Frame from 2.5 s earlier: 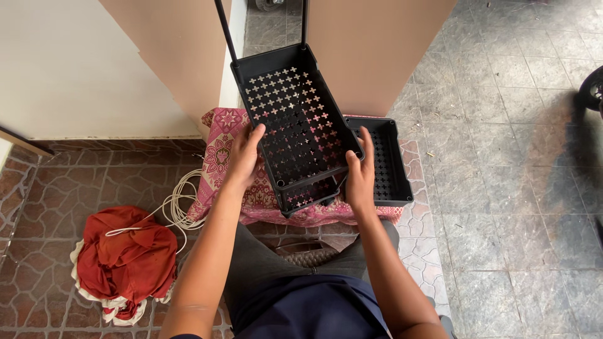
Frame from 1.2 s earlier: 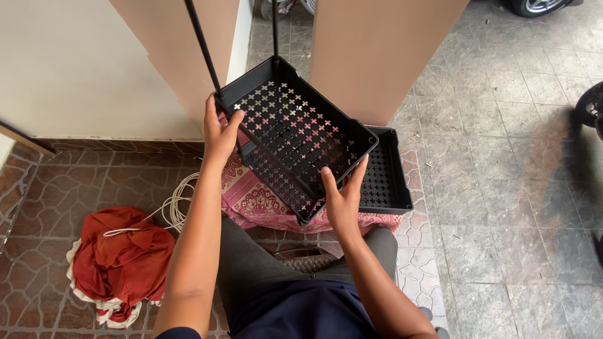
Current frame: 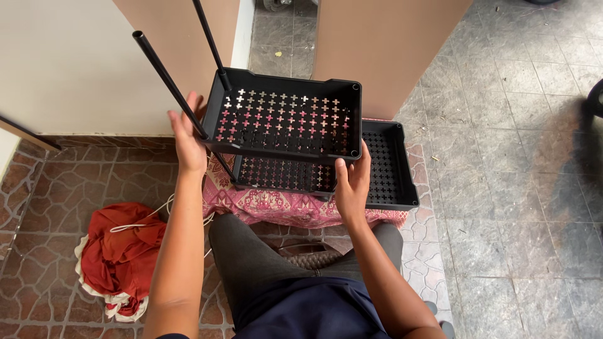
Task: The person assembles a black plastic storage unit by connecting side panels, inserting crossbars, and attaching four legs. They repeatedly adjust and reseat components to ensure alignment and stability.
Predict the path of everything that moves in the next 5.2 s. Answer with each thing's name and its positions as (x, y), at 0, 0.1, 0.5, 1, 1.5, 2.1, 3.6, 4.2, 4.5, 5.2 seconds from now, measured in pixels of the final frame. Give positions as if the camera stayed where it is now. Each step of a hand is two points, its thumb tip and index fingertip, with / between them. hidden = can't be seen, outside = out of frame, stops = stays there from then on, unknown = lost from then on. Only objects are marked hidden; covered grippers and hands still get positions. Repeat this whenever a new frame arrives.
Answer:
black plastic basket cart: (283, 127) (282, 124) (292, 128) (297, 134) (301, 136) (307, 129) (308, 128) (304, 126) (306, 120) (309, 118)
black tube rod: (171, 85) (169, 83) (213, 115) (249, 145) (254, 160) (369, 140) (379, 135) (374, 135) (376, 127) (371, 133)
black tube rod: (210, 42) (209, 41) (191, 41) (190, 64) (192, 75) (248, 125) (253, 132) (251, 127) stops
left hand: (168, 113)/(194, 92) (181, 110)/(210, 95) (226, 145)/(222, 121) (246, 167)/(229, 145) (204, 112)/(224, 104) (266, 162)/(261, 148) (274, 164)/(264, 141) (329, 191)/(328, 180) (351, 174)/(351, 157) (350, 171)/(347, 164)
right hand: (339, 160)/(360, 137) (342, 157)/(358, 136) (366, 120)/(380, 104) (336, 135)/(375, 124) (309, 171)/(348, 146) (349, 130)/(351, 115) (366, 160)/(358, 136) (348, 170)/(351, 164) (349, 163)/(354, 159) (351, 148)/(355, 146)

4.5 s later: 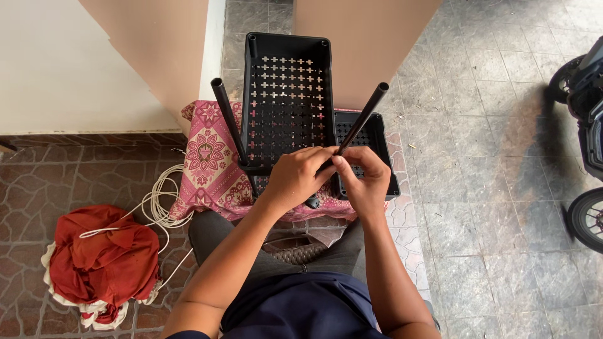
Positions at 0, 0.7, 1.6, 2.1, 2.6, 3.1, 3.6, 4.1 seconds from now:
right hand: (334, 157)/(339, 153) (337, 142)/(340, 140) (343, 122)/(358, 121) (341, 127)/(354, 123) (346, 126)/(351, 122) (343, 129)/(350, 129) (340, 135)/(351, 133) (346, 132)/(345, 128)

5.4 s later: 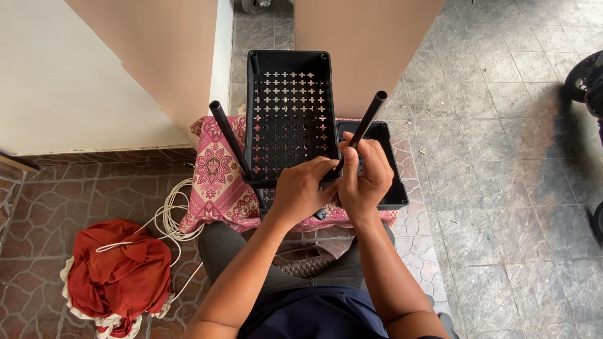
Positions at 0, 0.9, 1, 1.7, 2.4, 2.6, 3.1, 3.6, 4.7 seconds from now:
black tube rod: (360, 131) (367, 135) (394, 135) (351, 155) (377, 202) (376, 197) (367, 175) (372, 160) hidden
left hand: (341, 179)/(334, 166) (344, 176)/(336, 167) (345, 180)/(335, 168) (344, 193)/(341, 176) (387, 191)/(390, 159) (384, 177)/(381, 151) (361, 202)/(365, 181) (357, 202)/(366, 183) (324, 226)/(329, 219)
right hand: (348, 144)/(348, 135) (352, 153)/(352, 139) (366, 157)/(364, 141) (349, 196)/(349, 177) (371, 238)/(369, 218) (375, 232)/(375, 223) (367, 205)/(372, 202) (369, 189)/(376, 184) (365, 177)/(366, 168)

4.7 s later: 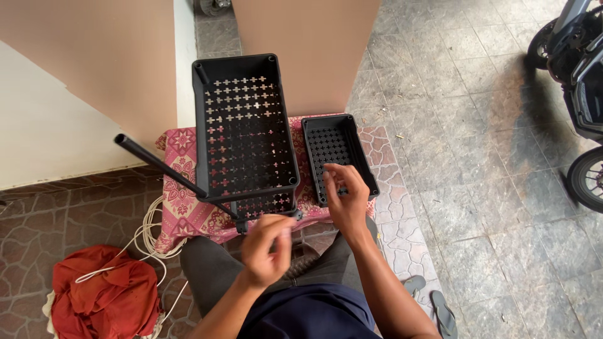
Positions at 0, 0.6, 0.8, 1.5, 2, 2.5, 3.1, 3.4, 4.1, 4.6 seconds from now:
black tube rod: (161, 167) (172, 163) (177, 155) (181, 162) (179, 163) (175, 162) (179, 159) stops
left hand: (285, 227)/(288, 219) (202, 190)/(202, 173) (204, 190)/(207, 176) (208, 191)/(212, 178) (207, 192)/(208, 177) (208, 190)/(211, 173) (211, 186)/(209, 176) (208, 186)/(208, 169) (210, 185)/(206, 173) (211, 187)/(210, 174)
right hand: (326, 172)/(326, 164) (243, 192)/(248, 176) (243, 196)/(249, 184) (200, 197)/(203, 179) (211, 201)/(213, 179) (182, 185)/(191, 158) (184, 179)/(193, 160) (192, 175)/(199, 162) (193, 177)/(200, 166) (195, 178)/(201, 167)

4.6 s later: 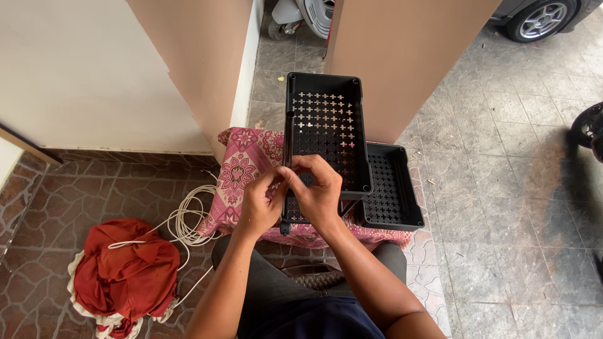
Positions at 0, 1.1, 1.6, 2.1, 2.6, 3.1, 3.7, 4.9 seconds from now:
black tube rod: (287, 149) (289, 146) (333, 119) (289, 168) (433, 162) (394, 184) (391, 179) hidden
left hand: (285, 181)/(288, 169) (291, 181)/(287, 167) (300, 191)/(295, 175) (287, 154)/(259, 116) (403, 237)/(409, 201) (391, 214)/(385, 199) (382, 218)/(382, 198) (288, 211)/(289, 205)
right hand: (282, 169)/(290, 161) (287, 171)/(287, 158) (329, 162)/(324, 142) (323, 226)/(313, 212) (393, 222)/(391, 214) (393, 209)/(398, 204) (388, 207)/(392, 206) (337, 211)/(336, 208)

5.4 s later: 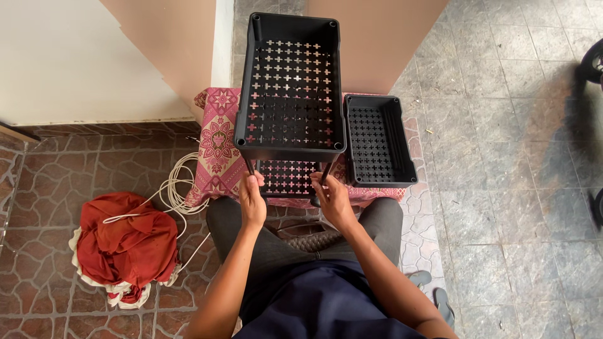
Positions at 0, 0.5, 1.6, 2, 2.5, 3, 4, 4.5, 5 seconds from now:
black plastic basket cart: (290, 102) (273, 115) (246, 150) (260, 144) (266, 142) (265, 136) stops
left hand: (251, 176)/(261, 181) (210, 165)/(224, 164) (235, 109)/(232, 103) (259, 109)/(257, 103) (323, 177)/(320, 161) (326, 177)/(318, 175) (319, 177)/(314, 173) (325, 180)/(316, 173) (325, 181)/(316, 175)
right hand: (313, 183)/(313, 175) (283, 205)/(279, 183) (313, 178)/(314, 176) (331, 175)/(332, 182) (337, 167)/(335, 163) (343, 155)/(335, 164) (340, 156)/(339, 171) (345, 153)/(339, 168) (345, 155)/(336, 166)

